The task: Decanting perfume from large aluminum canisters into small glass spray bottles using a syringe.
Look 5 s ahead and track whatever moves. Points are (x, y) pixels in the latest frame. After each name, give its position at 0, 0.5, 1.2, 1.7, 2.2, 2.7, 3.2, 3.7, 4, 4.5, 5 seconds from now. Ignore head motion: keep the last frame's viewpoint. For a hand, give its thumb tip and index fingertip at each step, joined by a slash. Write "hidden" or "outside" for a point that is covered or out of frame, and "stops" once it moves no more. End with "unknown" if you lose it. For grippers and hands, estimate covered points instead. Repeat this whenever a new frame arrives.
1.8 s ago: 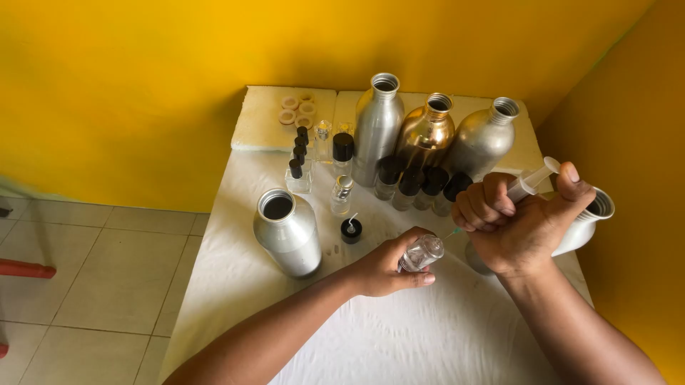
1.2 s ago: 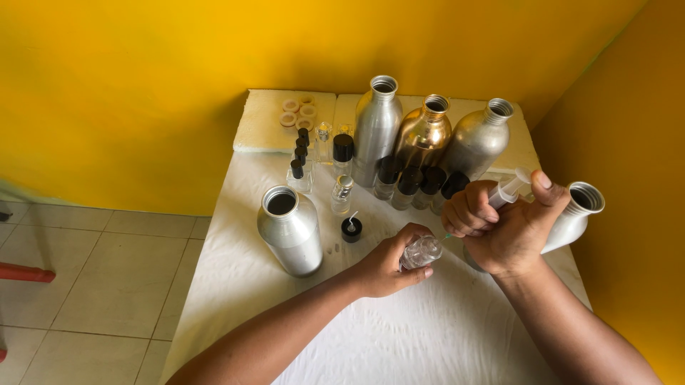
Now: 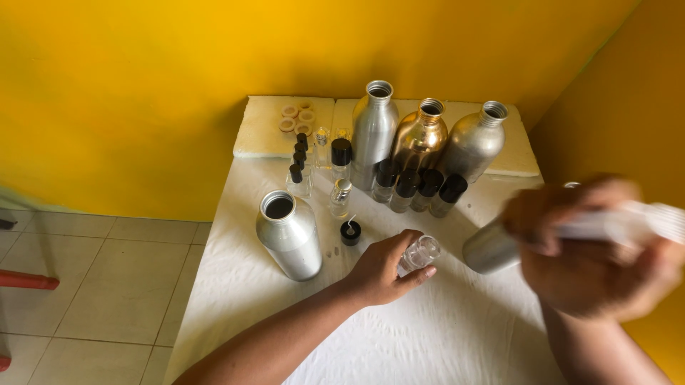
clear plastic syringe with green needle hub: (599, 225) (669, 200) (624, 169) (623, 159) (621, 165) (634, 167) (656, 171) (657, 231) (564, 200) (521, 206) (387, 305)
small clear glass spray bottle without cap: (418, 255) (422, 259) (417, 256) (419, 258) (420, 258) (419, 258) (420, 259) (408, 245) (415, 250) (421, 253) (405, 250)
left hand: (430, 271)/(428, 244) (433, 273)/(428, 248) (428, 270)/(424, 245) (428, 270)/(424, 246) (426, 271)/(424, 247) (426, 271)/(424, 246) (425, 274)/(425, 246) (420, 257)/(419, 238) (432, 264)/(424, 239) (434, 271)/(430, 241) (414, 263)/(416, 245)
right hand: (672, 247)/(575, 213) outside/(683, 205) outside/(682, 122) (659, 122)/(626, 121) (671, 121)/(629, 123) outside/(651, 125) outside outside/(670, 226) (682, 213)/(552, 231) (583, 188)/(522, 225) (362, 341)/(370, 318)

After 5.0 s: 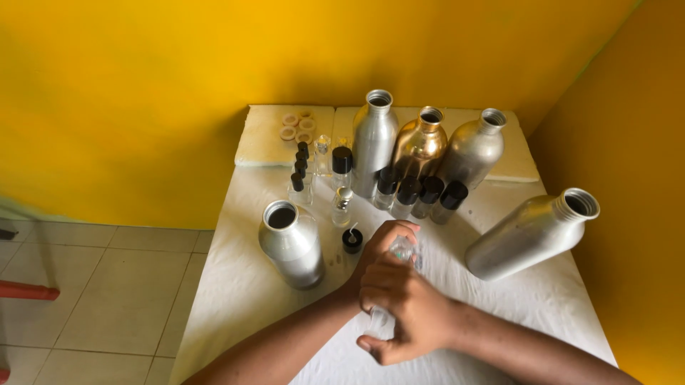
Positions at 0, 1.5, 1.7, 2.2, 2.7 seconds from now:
clear plastic syringe with green needle hub: (385, 305) (410, 327) (410, 329) (410, 325) (413, 324)
right hand: (362, 341)/(369, 318) (394, 352)/(401, 357) (392, 356)/(405, 363) (391, 353)/(404, 360) (400, 352)/(408, 360)

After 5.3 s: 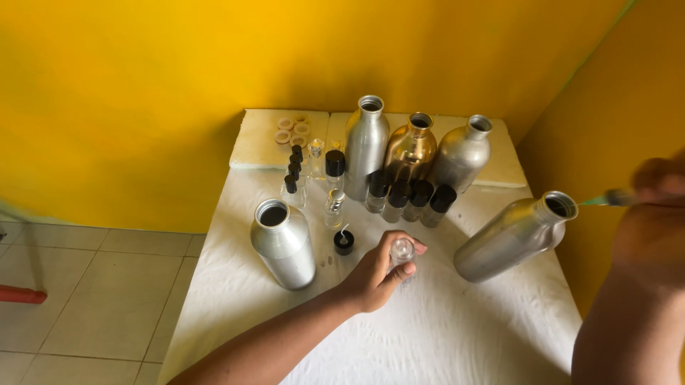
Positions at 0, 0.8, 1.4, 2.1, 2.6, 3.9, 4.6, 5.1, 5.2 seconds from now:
clear plastic syringe with green needle hub: hidden (592, 179) (610, 182) (670, 241) (575, 240) (501, 230) (506, 231) stops
small clear glass spray bottle without cap: (401, 253) (409, 261) (408, 261) (398, 254) (408, 254) (413, 272) (414, 272) (417, 263) (416, 267)
left hand: (413, 267)/(412, 244) (419, 275)/(417, 256) (418, 273)/(415, 256) (415, 268)/(403, 241) (419, 272)/(415, 241) (424, 289)/(415, 252) (423, 291)/(410, 253) (425, 290)/(426, 245) (427, 302)/(421, 243)

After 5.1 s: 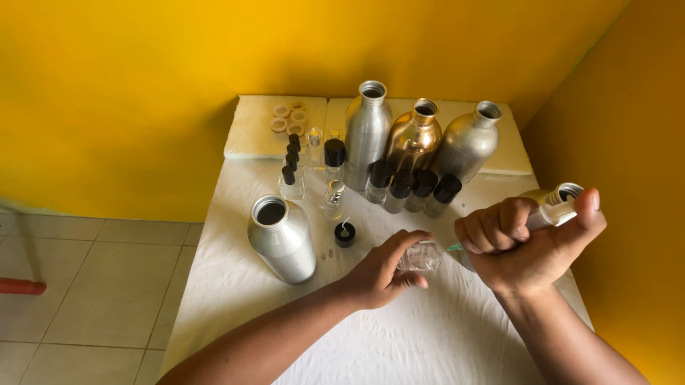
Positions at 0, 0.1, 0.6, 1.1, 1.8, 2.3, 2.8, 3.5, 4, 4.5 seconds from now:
clear plastic syringe with green needle hub: (519, 225) (519, 224) (520, 221) (526, 222) (602, 218) (654, 231) (641, 199) (651, 192) (632, 173) (629, 179)
left hand: (427, 285)/(428, 237) (430, 297)/(422, 236) (426, 280)/(412, 243) (424, 270)/(423, 239) (429, 275)/(427, 251) (429, 287)/(418, 259) (420, 278)/(422, 244) (423, 282)/(417, 241) (420, 282)/(414, 244) (420, 281)/(412, 244)
right hand: (593, 200)/(530, 243) (588, 198)/(527, 242) (587, 196)/(533, 238) (599, 208)/(534, 241) (678, 230)/(584, 227) (678, 234)/(666, 243) (667, 204)/(650, 203) outside/(680, 167) (674, 152)/(642, 144) (655, 158)/(643, 148)

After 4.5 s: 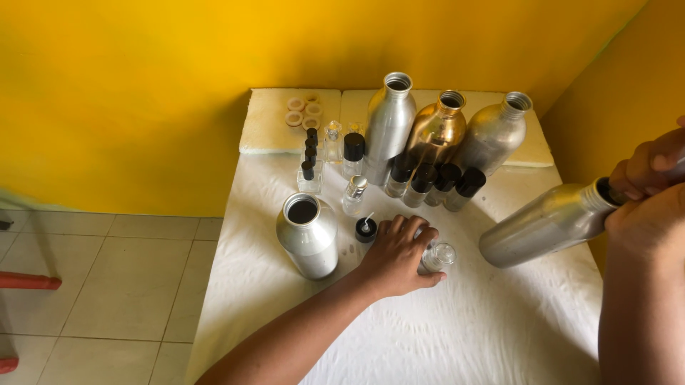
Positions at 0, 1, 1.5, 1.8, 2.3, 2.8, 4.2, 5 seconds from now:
clear plastic syringe with green needle hub: (661, 171) (665, 179) (681, 188) (645, 230) (550, 343) (416, 302) (442, 309) (450, 313)
small clear glass spray bottle without cap: (436, 259) (436, 258) (438, 258) (439, 258) (422, 226) (410, 219) (414, 231) (417, 234)
left hand: (441, 274)/(432, 237) (441, 274)/(433, 238) (443, 273)/(436, 237) (450, 277)/(437, 240) (433, 238)/(426, 213) (418, 232)/(417, 201) (412, 244)/(420, 214) (411, 247)/(425, 218)
right hand: outside/(678, 139) outside/(677, 180) outside unknown

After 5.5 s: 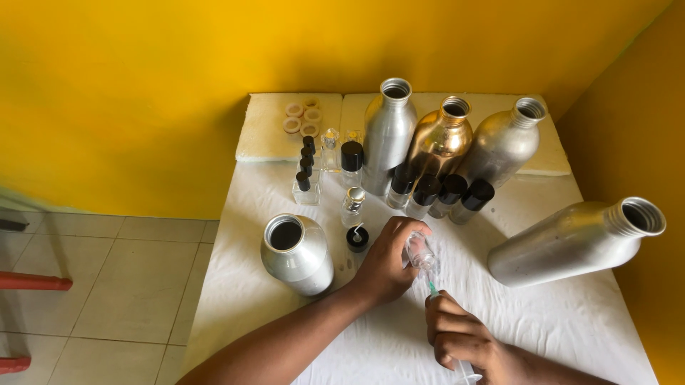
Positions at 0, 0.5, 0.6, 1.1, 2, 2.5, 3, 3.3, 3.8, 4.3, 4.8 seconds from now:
clear plastic syringe with green needle hub: (449, 333) (453, 342) (455, 345) (451, 352) (444, 340) (441, 335) (446, 350) (449, 354) (493, 324) (476, 275) (473, 259)
small clear glass spray bottle without cap: (420, 251) (421, 252) (421, 254) (420, 255) (426, 266) (426, 264) (418, 255) (409, 238) (412, 246) (421, 252) (418, 256)
left hand: (409, 264)/(427, 235) (410, 266)/(427, 236) (410, 267)/(428, 237) (412, 268)/(427, 238) (418, 275)/(435, 254) (417, 272)/(435, 252) (424, 266)/(425, 242) (417, 246)/(418, 234) (417, 249)/(422, 243) (431, 255)/(426, 235) (422, 265)/(426, 231)
right hand: (453, 376)/(456, 370) outside/(456, 378) (453, 384)/(458, 382) outside outside/(437, 362) (431, 381)/(435, 360) outside/(444, 383) outside (462, 324)/(467, 318) (481, 250)/(471, 217) (468, 263)/(443, 234)

